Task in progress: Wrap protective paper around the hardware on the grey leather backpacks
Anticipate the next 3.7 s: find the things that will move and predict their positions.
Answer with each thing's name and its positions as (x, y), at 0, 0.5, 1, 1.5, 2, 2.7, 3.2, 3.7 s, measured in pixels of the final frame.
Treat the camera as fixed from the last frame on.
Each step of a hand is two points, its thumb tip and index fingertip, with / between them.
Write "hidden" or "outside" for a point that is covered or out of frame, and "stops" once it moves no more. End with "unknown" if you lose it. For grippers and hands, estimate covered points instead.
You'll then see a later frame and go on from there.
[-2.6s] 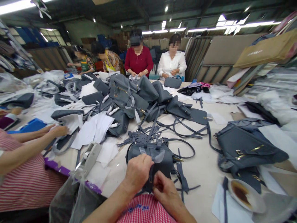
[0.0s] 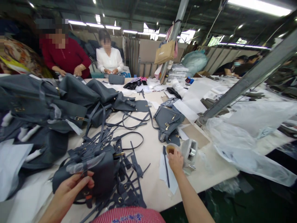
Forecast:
grey leather backpack: (87, 175) (89, 172) (87, 173) (80, 183) (68, 195) (67, 191) (64, 194) (70, 190)
white protective paper sheet: (168, 172) (171, 174) (172, 175) (121, 194) (84, 210) (67, 217) outside (58, 218)
grey leather tag with gold ring: hidden hidden hidden hidden (68, 217) (73, 212) (69, 214) (77, 208)
left hand: (92, 176)/(94, 175) (92, 175)/(93, 174) (91, 177)/(93, 175) (84, 175)/(80, 180) (74, 177)/(76, 179) (79, 179)/(74, 180) (75, 181)/(73, 183) (80, 178)/(80, 179)
right hand: (169, 155)/(169, 155) (179, 178)/(179, 175) (182, 173)/(181, 168) (128, 188)/(128, 170) (91, 196)/(109, 165) (85, 191)/(104, 163) (90, 183)/(105, 163) (73, 195)/(101, 162)

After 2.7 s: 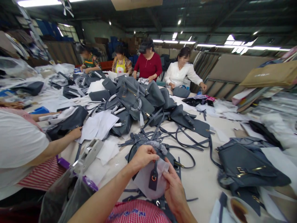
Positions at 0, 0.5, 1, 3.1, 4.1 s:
left hand: (159, 159)/(156, 157) (158, 158)/(156, 158) (157, 158)/(156, 159) (160, 159)/(155, 163) (159, 160)/(154, 163)
right hand: (162, 170)/(167, 159) (164, 167)/(167, 160) (155, 167)/(167, 156) (158, 169)/(154, 167) (162, 179)/(161, 182)

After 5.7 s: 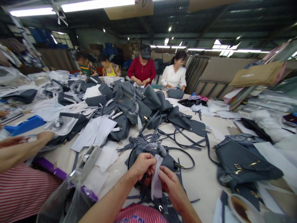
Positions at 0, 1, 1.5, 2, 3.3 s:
white protective paper sheet: (157, 177) (157, 176) (159, 175) (157, 177) (152, 182)

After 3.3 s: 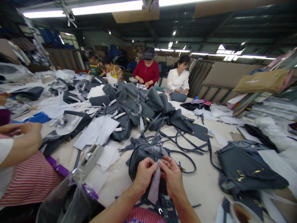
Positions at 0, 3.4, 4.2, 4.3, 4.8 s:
grey leather backpack: (149, 166) (153, 158) (148, 158) (149, 157) (150, 162)
white protective paper sheet: (155, 183) (154, 152) (151, 153) (152, 152) (153, 156)
left hand: (158, 165)/(154, 169) (156, 152)/(156, 156) (151, 152)/(149, 144) (152, 153)/(152, 145) (152, 154)/(155, 155)

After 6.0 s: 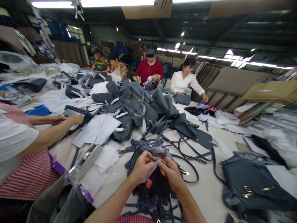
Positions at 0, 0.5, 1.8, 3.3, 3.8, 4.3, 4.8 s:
grey leather backpack: (152, 172) (154, 169) (154, 173) hidden (145, 134) stops
grey leather backpack: (253, 185) (253, 185) (253, 185) (253, 185) (252, 174) (221, 168) (170, 202)
white protective paper sheet: (151, 170) (149, 170) (150, 175) (143, 123) stops
left hand: (157, 163)/(151, 160) (157, 161)/(152, 158) (154, 165)/(153, 166) unknown
right hand: (158, 161)/(155, 157) (157, 158)/(157, 154) (168, 167)/(167, 154) (264, 204)/(261, 205) (256, 166)/(254, 167) (245, 163)/(235, 164) (186, 185)/(178, 186)

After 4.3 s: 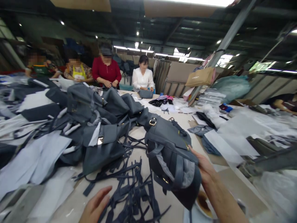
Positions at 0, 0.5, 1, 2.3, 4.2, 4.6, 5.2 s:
grey leather backpack: (172, 158) outside outside (120, 222) (118, 216) (120, 215) (119, 209)
left hand: (108, 198)/(113, 191) outside/(117, 219) (113, 169)/(113, 179) outside outside outside outside
right hand: (185, 148)/(180, 151) (137, 199)/(131, 204) outside outside outside outside outside

